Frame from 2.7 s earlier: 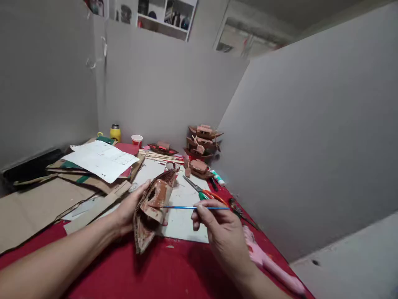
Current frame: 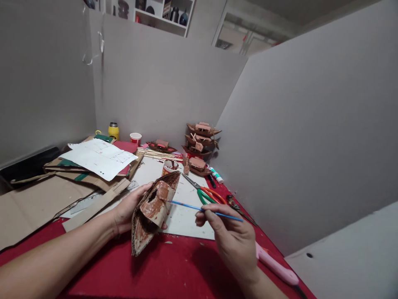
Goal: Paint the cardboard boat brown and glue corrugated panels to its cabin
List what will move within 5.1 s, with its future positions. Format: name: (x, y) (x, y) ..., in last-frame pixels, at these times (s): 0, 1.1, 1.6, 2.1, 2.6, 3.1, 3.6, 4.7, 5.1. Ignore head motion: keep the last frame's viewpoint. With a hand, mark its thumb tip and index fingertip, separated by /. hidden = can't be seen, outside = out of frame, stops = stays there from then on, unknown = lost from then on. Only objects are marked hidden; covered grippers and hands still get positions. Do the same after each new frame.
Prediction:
cardboard boat with curved cabin: (153, 211) (153, 215) (151, 213) (150, 204) stops
thin blue paintbrush: (200, 209) (202, 197) (197, 192) (193, 196) (193, 191) (186, 205) (198, 195) (197, 194) (197, 188)
left hand: (155, 186)/(168, 192) (155, 187)/(172, 207) (152, 186)/(169, 207) (148, 183)/(167, 204) (149, 179)/(166, 195) (148, 180)/(164, 194) (147, 181)/(165, 198) (147, 181)/(162, 193) (149, 179)/(167, 197)
right hand: (206, 211)/(203, 208) (216, 196)/(213, 194) (207, 184)/(204, 186) (203, 187)/(201, 192) (200, 192)/(196, 193) (195, 198)/(193, 204) (200, 199)/(200, 195) (199, 196)/(196, 194) (202, 189)/(199, 190)

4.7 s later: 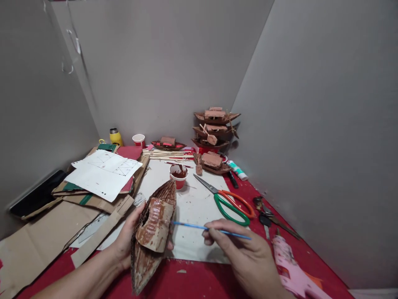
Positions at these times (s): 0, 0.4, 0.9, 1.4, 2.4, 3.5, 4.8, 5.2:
cardboard boat with curved cabin: (153, 232) (149, 238) (154, 245) (153, 244) (139, 213) (145, 224) (149, 237) (147, 229)
thin blue paintbrush: (206, 229) (207, 217) (193, 222) (196, 218) (185, 171) (201, 189) (203, 208) (199, 215)
left hand: (148, 205)/(167, 216) (148, 205)/(171, 229) (153, 211)/(177, 242) (152, 209)/(175, 235) (133, 193)/(154, 198) (141, 199)/(164, 211) (149, 207)/(174, 228) (144, 201)/(170, 213)
right hand: (210, 231)/(205, 230) (214, 220)/(210, 219) (206, 215)/(205, 227) (209, 214)/(208, 225) (176, 169)/(179, 170) (218, 188)/(221, 192) (214, 208)/(209, 208) (212, 213)/(207, 213)

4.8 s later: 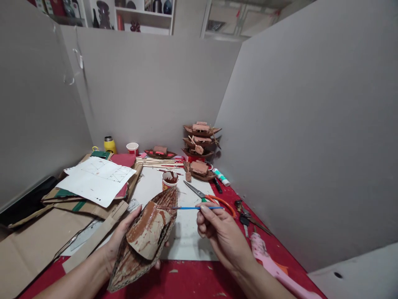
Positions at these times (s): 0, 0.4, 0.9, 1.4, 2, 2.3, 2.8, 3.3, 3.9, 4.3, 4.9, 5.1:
cardboard boat with curved cabin: (146, 237) (143, 230) (142, 229) (139, 226) (139, 225) (143, 231) (144, 227) (140, 222) (139, 224) (141, 230) stops
thin blue paintbrush: (193, 208) (190, 214) (189, 213) (194, 212) (195, 209) (194, 221) (194, 228) (193, 227) (187, 240) (187, 224) (194, 211) (195, 211)
left hand: (146, 209)/(168, 228) (141, 204)/(164, 215) (139, 201)/(160, 216) (138, 201)/(158, 209) (137, 200)/(156, 207) (141, 205)/(161, 217) (139, 206)/(155, 208) (135, 201)/(152, 202) (136, 202)/(156, 208) (139, 204)/(157, 214) stops
right hand: (202, 206)/(198, 208) (200, 211)/(196, 213) (197, 213)/(193, 214) (201, 214)/(195, 213) (203, 214)/(199, 210) (199, 227)/(197, 220) (198, 238)/(198, 230) (201, 239)/(198, 230) (198, 245)/(193, 241) (196, 221)/(190, 222) (204, 211)/(198, 213) (205, 209)/(200, 211)

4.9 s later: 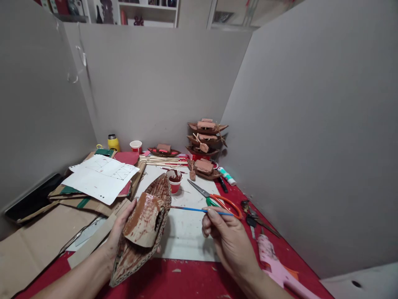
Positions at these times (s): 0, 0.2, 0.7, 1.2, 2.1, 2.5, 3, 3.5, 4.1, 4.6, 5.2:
cardboard boat with curved cabin: (142, 228) (142, 227) (141, 226) (146, 228) (138, 211) (138, 208) (140, 208) (140, 207) (147, 219) (147, 220) (149, 222)
thin blue paintbrush: (198, 210) (198, 210) (200, 208) (196, 221) (187, 176) (185, 171) (187, 173) (192, 174) (192, 212) (186, 221) (189, 216)
left hand: (140, 201)/(158, 213) (140, 202)/(156, 212) (140, 202)/(157, 212) (144, 203)/(161, 215) (132, 193)/(151, 200) (130, 192)/(152, 196) (133, 194)/(152, 199) (133, 194)/(151, 195) (140, 200)/(161, 208) (141, 200)/(160, 212) (143, 202)/(162, 213)
right hand: (208, 210)/(202, 212) (209, 209)/(204, 210) (211, 209)/(206, 210) (201, 225)/(196, 222) (183, 177)/(184, 181) (183, 168)/(185, 173) (180, 175)/(180, 176) (192, 171)/(194, 175) (203, 211)/(200, 212) (199, 216)/(195, 218) (200, 217)/(195, 218)

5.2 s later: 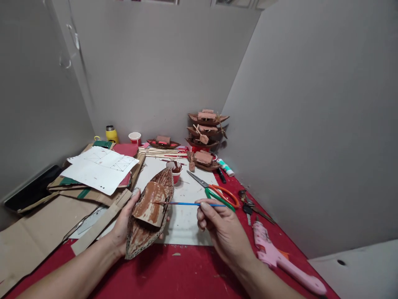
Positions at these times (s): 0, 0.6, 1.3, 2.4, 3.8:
thin blue paintbrush: (190, 204) (192, 220) (197, 219) (198, 213) (196, 214)
right hand: (201, 205)/(196, 206) (201, 216)/(196, 218) (203, 217)/(199, 222) (205, 209)/(202, 216) (207, 210)/(203, 213)

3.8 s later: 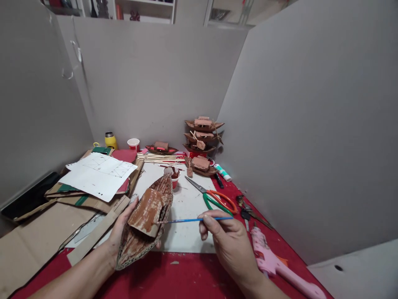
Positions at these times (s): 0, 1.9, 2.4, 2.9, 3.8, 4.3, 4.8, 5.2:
cardboard boat with curved cabin: (146, 220) hidden (147, 226) (147, 226) (150, 225) (152, 224) stops
thin blue paintbrush: (193, 220) (194, 213) (202, 204) (204, 206) (196, 219) (192, 233) (194, 239) (197, 233)
right hand: (204, 216)/(199, 219) (206, 204)/(204, 214) (213, 200)/(212, 211) (218, 202)/(215, 209) (204, 218)/(200, 218) (198, 232)/(193, 232) (203, 236)/(198, 236) (204, 228)/(199, 231)

